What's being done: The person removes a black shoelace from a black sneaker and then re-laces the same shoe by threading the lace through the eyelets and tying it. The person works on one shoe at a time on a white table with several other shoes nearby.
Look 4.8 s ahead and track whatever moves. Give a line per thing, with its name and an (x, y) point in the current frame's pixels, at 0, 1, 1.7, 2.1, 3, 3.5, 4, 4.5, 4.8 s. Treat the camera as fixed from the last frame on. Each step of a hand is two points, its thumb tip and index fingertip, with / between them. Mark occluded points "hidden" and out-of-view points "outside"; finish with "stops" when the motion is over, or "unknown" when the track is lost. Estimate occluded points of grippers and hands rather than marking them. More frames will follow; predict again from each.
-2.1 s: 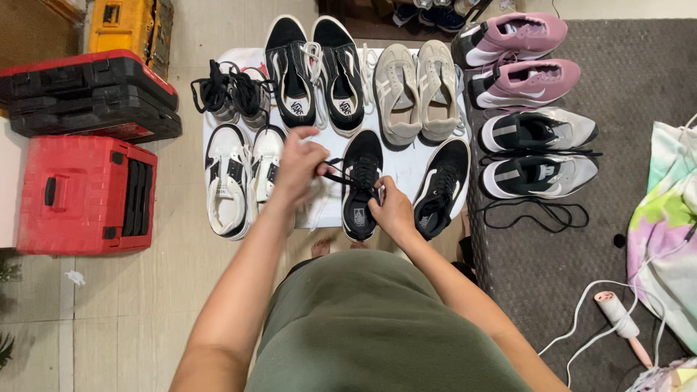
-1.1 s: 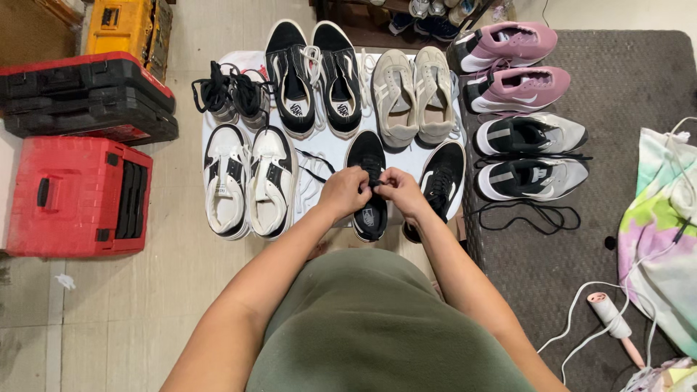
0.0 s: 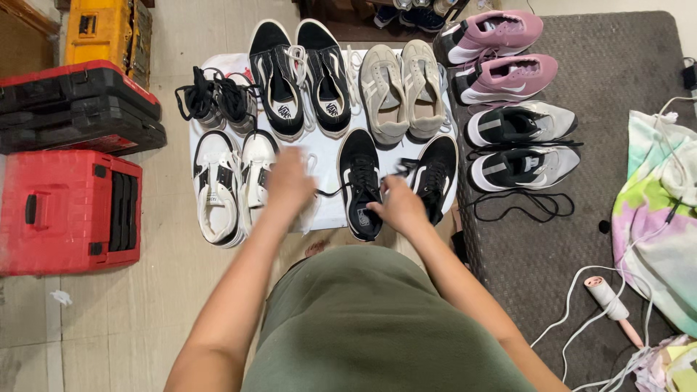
left hand: (310, 179)/(299, 155) (367, 191)/(364, 186) (321, 140)/(315, 168) (328, 213)/(329, 185) (361, 187)/(354, 188) (323, 128)/(318, 120) (337, 152)/(319, 103) (347, 188)/(349, 179) (352, 190)/(349, 174)
right hand: (372, 207)/(387, 189) (374, 195)/(380, 196) (367, 196)/(366, 176) (369, 189)/(367, 182) (369, 210)/(388, 184) (375, 206)/(388, 180) (365, 204)/(379, 178) (375, 193)/(388, 185) (373, 195)/(385, 187)

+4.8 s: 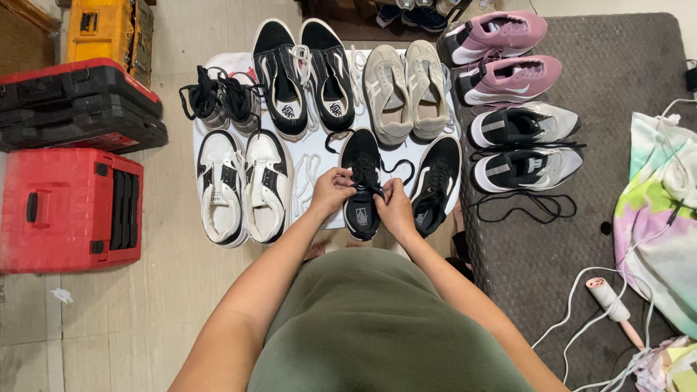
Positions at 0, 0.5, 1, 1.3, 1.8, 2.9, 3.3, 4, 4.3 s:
black shoelace: (366, 184) (368, 183) (365, 180) (364, 183) (357, 192) (342, 178) (337, 160) (359, 180) (351, 176)
left hand: (354, 190)/(351, 175) (365, 201)/(363, 173) (354, 191)/(348, 179) (353, 189)/(350, 183) (350, 190)/(355, 180) (320, 132)/(314, 124) (272, 96)/(272, 88) (362, 172)/(357, 179) (338, 157)/(339, 161)
right hand: (375, 196)/(388, 188) (375, 194)/(385, 187) (374, 199)/(381, 173) (371, 197)/(381, 190) (358, 212)/(363, 207) (378, 195)/(382, 183) (371, 192)/(382, 182) (373, 194)/(379, 190) (370, 196)/(377, 188)

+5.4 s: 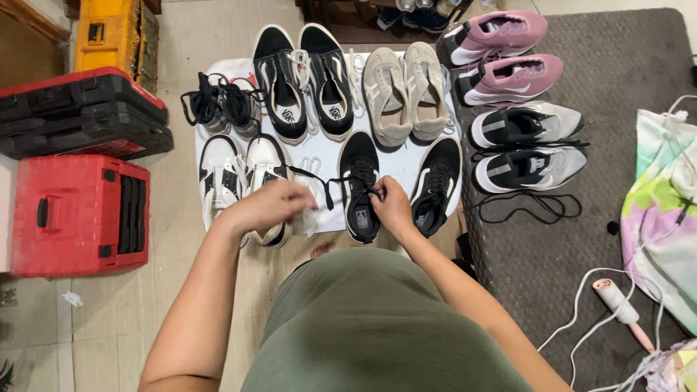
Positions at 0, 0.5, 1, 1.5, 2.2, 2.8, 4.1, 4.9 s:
black shoelace: (338, 181) (364, 185) (366, 185) (357, 181) (341, 175) (334, 178) (362, 190) (353, 189)
left hand: (310, 208)/(309, 216) (368, 183)/(369, 182) (360, 179)/(365, 173) (352, 170)/(356, 157) (329, 117)/(328, 131) (311, 124)/(313, 142) (362, 180)/(360, 182) (351, 161)/(349, 157)

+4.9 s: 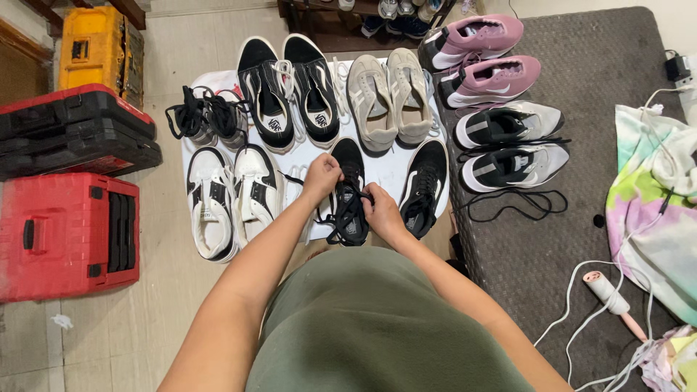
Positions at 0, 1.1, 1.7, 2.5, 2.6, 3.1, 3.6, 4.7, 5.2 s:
black shoelace: (344, 196) (336, 185) (320, 184) (355, 216) (383, 239) (358, 201) (362, 195) (397, 174) (412, 185)
left hand: (342, 168)/(339, 165) (306, 148)/(294, 141) (273, 160)/(274, 165) (395, 273)/(380, 264) (362, 236)/(352, 232) (341, 203)/(340, 190) (338, 195)/(335, 192) (329, 196)/(327, 196) (332, 198)/(326, 199)
right hand: (364, 198)/(367, 192) (368, 199)/(372, 194) (369, 199)/(371, 189) (364, 194)/(359, 189) (363, 194)/(360, 189) (362, 181)/(363, 176) (361, 166)/(359, 165) (454, 129)/(438, 133) (484, 118)/(466, 139)

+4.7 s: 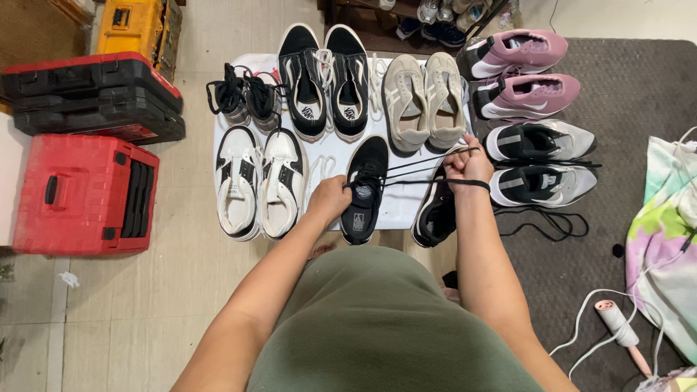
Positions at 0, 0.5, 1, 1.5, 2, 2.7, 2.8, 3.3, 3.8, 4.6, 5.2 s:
black shoelace: (416, 174) (430, 186) (401, 193) (389, 185) (380, 182) (385, 188) (384, 188) (379, 179) (380, 181) (380, 181) (353, 170)
left hand: (347, 188)/(344, 188) (349, 191)/(343, 191) (365, 183)/(362, 181) (362, 185)/(361, 181) (358, 173)/(356, 171) (372, 170)/(371, 142) (375, 166)/(380, 146) (310, 36)/(330, 20) (374, 193)/(368, 178) (365, 193)/(375, 179) (327, 142)/(336, 167)
right hand: (480, 135)/(462, 137) (512, 126)/(490, 146) (420, 184)/(439, 186) (375, 211)/(384, 196) (379, 211)/(367, 193) (382, 212)/(375, 199) (382, 212)/(373, 198) (384, 213)/(374, 198) (381, 210)/(387, 178) (384, 207)/(387, 194) (388, 203)/(392, 188)

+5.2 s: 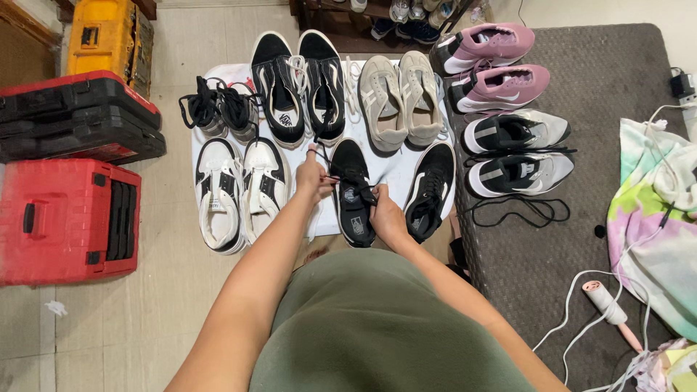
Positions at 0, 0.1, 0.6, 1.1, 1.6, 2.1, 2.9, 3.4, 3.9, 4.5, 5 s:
black shoelace: (338, 174) (331, 168) (320, 163) (294, 171) (312, 190) (362, 177) (310, 184) (310, 182) (342, 172) (322, 166) (282, 165)
left hand: (310, 148)/(320, 172) (312, 146)/(319, 158) (303, 141)/(303, 142) (207, 114)/(222, 129) (290, 176)/(272, 160) (346, 168)/(346, 166) (353, 171)/(357, 166) (352, 172)/(353, 164) (334, 122)/(328, 126) (300, 121)/(289, 116) (236, 108)/(253, 127)
right hand: (375, 204)/(378, 189) (376, 206)/(378, 188) (379, 205)/(380, 185) (373, 206)/(379, 182) (359, 178)/(358, 174) (408, 183)/(408, 175) (370, 206)/(367, 196) (371, 206)/(368, 196) (371, 207)/(369, 196) (372, 204)/(371, 195) (360, 199)/(371, 196)

